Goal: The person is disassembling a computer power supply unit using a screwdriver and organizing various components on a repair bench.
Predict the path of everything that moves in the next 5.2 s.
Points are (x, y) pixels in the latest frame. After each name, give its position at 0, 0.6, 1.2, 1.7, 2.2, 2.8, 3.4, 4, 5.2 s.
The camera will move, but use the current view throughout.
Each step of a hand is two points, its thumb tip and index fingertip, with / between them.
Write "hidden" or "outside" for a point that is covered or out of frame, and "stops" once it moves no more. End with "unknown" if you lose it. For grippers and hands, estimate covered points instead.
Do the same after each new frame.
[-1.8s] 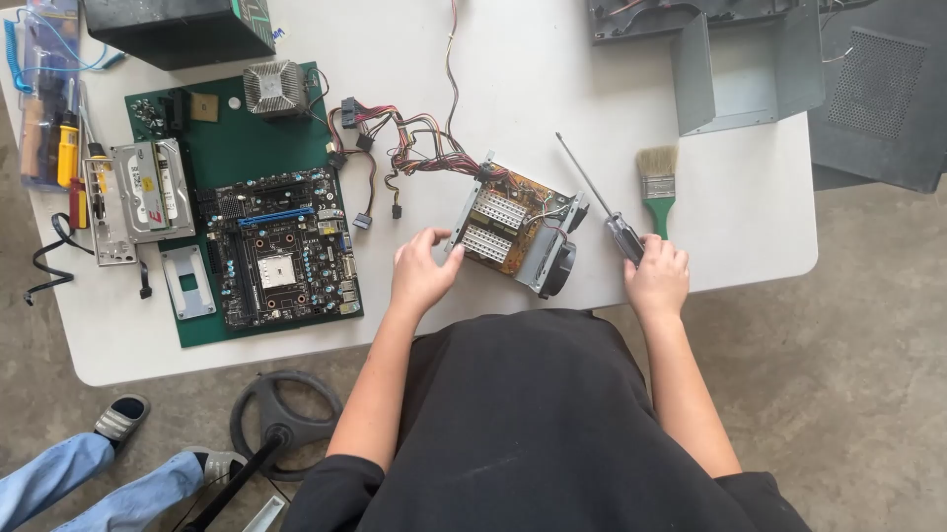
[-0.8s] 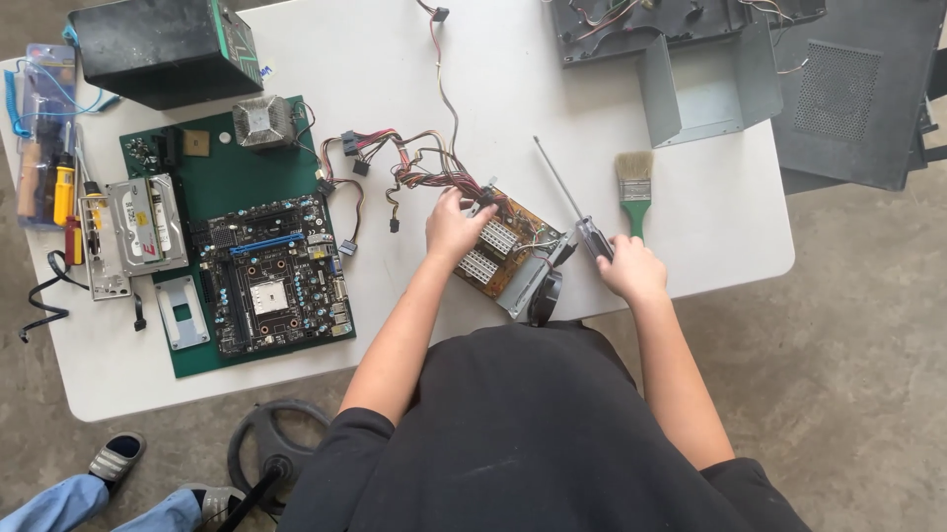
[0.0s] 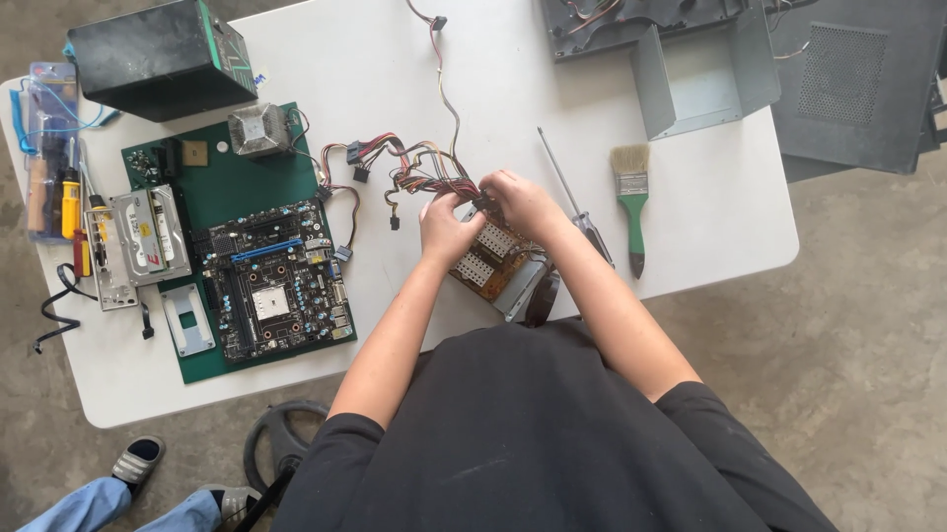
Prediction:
open power supply unit with circuit board and fan: (503, 263) (504, 266) (502, 269) (506, 283) (498, 294) (494, 293) (496, 294) (500, 287) (500, 255)
screwdriver with clear handle: (577, 208) (577, 208) (577, 208) (577, 208) (577, 208) (577, 208) (577, 208) (577, 208) (602, 184)
bundle of colored power supply wires: (431, 180) (430, 193) (431, 175) (439, 196) (429, 212) (423, 219) (430, 220) (493, 138) (427, 144)
left hand: (488, 212)/(482, 194) (484, 193)/(482, 204) (482, 194)/(477, 205) (472, 217)/(471, 221) (471, 230)/(463, 234) (472, 230)/(469, 233) (478, 237)/(483, 214) (477, 239)/(491, 217) (454, 215)/(460, 193)
right hand: (488, 191)/(480, 184) (485, 198)/(485, 192) (489, 202)/(486, 196) (477, 213)/(491, 224) (478, 221)/(484, 243) (481, 224)/(483, 237) (488, 214)/(490, 227) (518, 176)/(512, 198) (633, 222)/(653, 203)

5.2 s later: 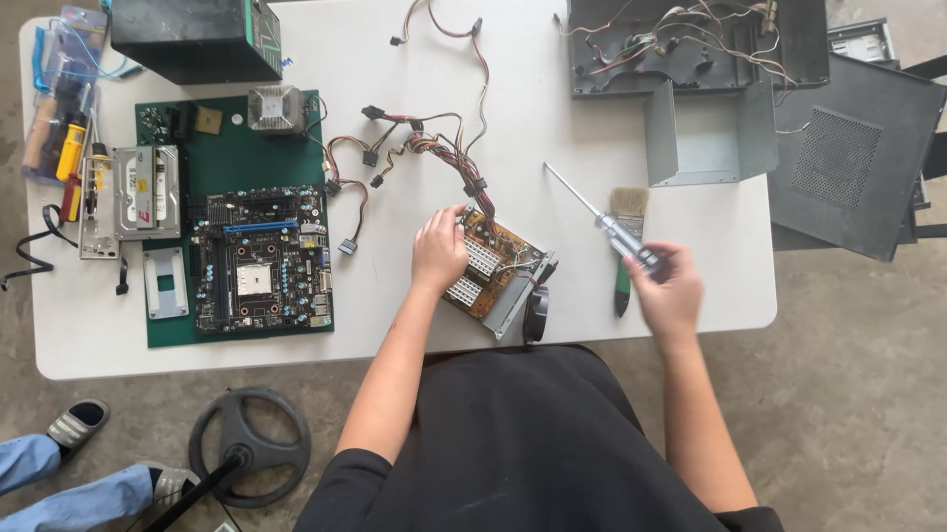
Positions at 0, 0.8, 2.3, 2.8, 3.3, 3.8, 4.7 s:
screwdriver with clear handle: (604, 222) (568, 235) (554, 236) (548, 235) (547, 231) (546, 236) (542, 240)
left hand: (457, 226)/(466, 207) (536, 243)/(548, 242) (578, 250)/(566, 202) (562, 252)/(563, 209) (545, 247)/(569, 208) (566, 254)/(571, 214) (567, 245)/(560, 219)
right hand: (629, 262)/(651, 248) (575, 238)/(584, 211) (559, 242)/(548, 212) (564, 247)/(539, 222) (576, 237)/(535, 215) (575, 260)/(553, 186) (539, 261)/(538, 200)

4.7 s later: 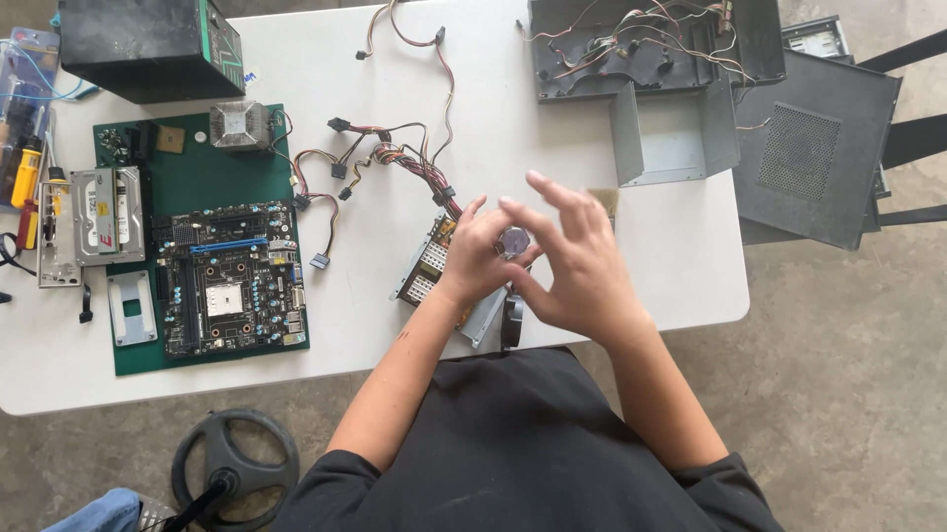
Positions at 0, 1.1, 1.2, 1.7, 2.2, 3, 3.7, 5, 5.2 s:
screwdriver with clear handle: (512, 244) (520, 231) (511, 234) (515, 231) (527, 224) (537, 235) (621, 241) (556, 275) (560, 276)
left hand: (538, 247)/(529, 222) (522, 233)/(507, 219) (528, 238)/(508, 206) (541, 254)/(526, 184) (515, 242)/(521, 217) (505, 242)/(507, 250) (503, 246)/(508, 252) (388, 332)/(396, 323) (396, 325)/(391, 326)
right hand: (506, 265)/(499, 204) (495, 247)/(525, 199) (501, 249)/(498, 205) (492, 238)/(525, 191) (506, 235)/(531, 197) (530, 242)/(550, 214) (677, 234)/(688, 212) (564, 289)/(579, 262) (567, 291)/(585, 264)

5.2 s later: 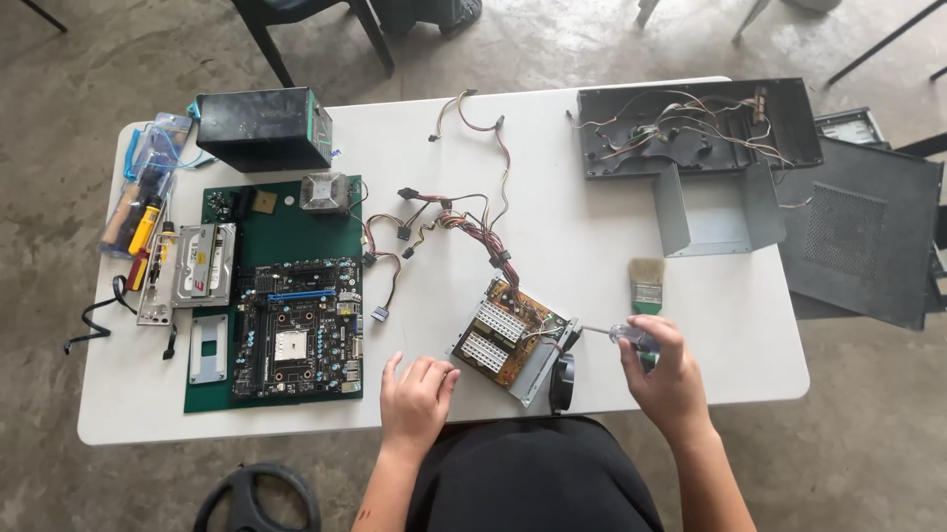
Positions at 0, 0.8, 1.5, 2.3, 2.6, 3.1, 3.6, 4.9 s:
screwdriver with clear handle: (617, 332) (569, 324) (558, 337) (538, 291) (526, 279) (526, 272) (534, 284) (511, 265)
left hand: (454, 372)/(449, 373) (246, 272)/(242, 268) (181, 201)/(194, 193) (474, 308)/(477, 286) (487, 321)/(490, 285) (492, 323)/(490, 285) (490, 320)/(492, 287) (501, 333)/(484, 278)
right hand: (623, 347)/(642, 322) (582, 337)/(599, 317) (570, 365)/(585, 349) (554, 303)/(580, 285) (528, 290)/(539, 266) (536, 283)/(545, 261) (548, 291)/(561, 274) (505, 264)/(499, 253)

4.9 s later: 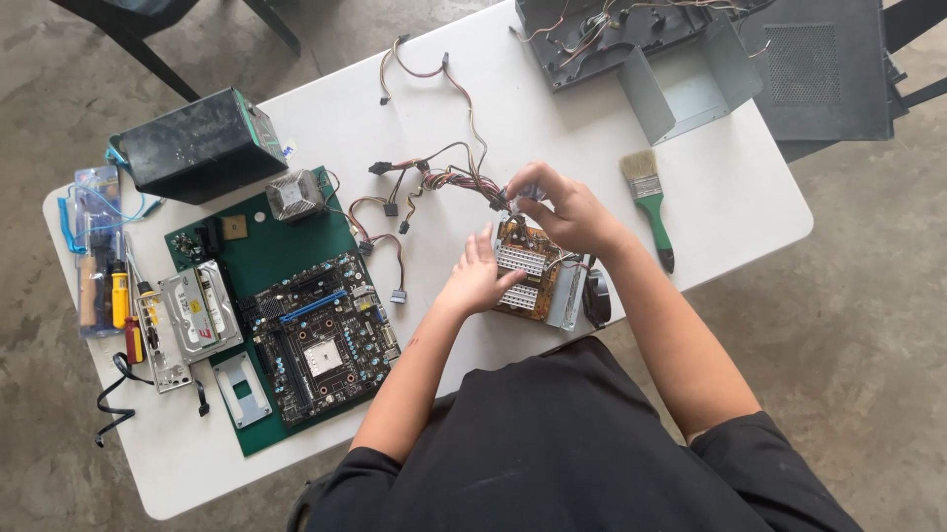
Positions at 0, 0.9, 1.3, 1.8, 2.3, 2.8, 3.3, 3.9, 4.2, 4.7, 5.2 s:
left hand: (525, 271)/(487, 224) (527, 209)/(538, 186) (532, 205)/(524, 168) (527, 211)/(528, 185) (541, 210)/(535, 177) (540, 207)/(527, 170) (527, 207)/(519, 174) (529, 208)/(515, 180) (525, 209)/(520, 165) (519, 217)/(518, 167) (540, 225)/(517, 163)
right hand: (515, 199)/(507, 189) (528, 190)/(499, 200) (533, 191)/(505, 193) (529, 188)/(485, 174) (511, 196)/(500, 153) (523, 198)/(515, 164) (532, 191)/(528, 117) (527, 193)/(508, 165) (502, 202)/(528, 175) (496, 214)/(513, 161) (499, 210)/(505, 158)

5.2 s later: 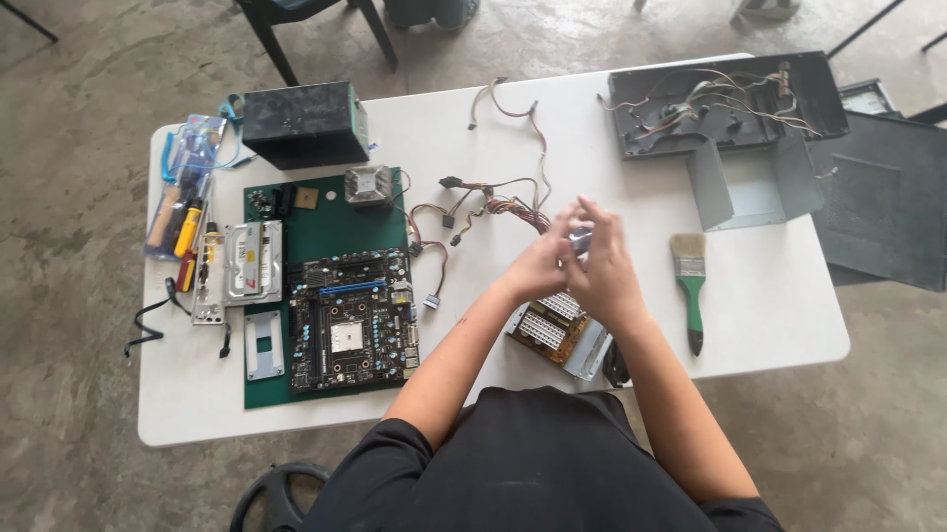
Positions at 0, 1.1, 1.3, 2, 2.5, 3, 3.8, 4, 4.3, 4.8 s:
screwdriver with clear handle: (579, 242) (608, 261) (649, 270) (666, 321) (664, 329) (658, 333) (656, 333) (650, 333) stops
left hand: (592, 270)/(585, 209) (537, 261)/(550, 250) (553, 270)/(559, 264) (577, 259)/(572, 257) (574, 259)/(570, 258) stops
right hand: (563, 244)/(582, 200) (606, 249)/(620, 245) (675, 257)/(691, 260) (709, 317)/(719, 325) (705, 327)/(716, 334) (694, 332)/(702, 341) (690, 334)/(698, 341) (688, 339)/(698, 346) stops

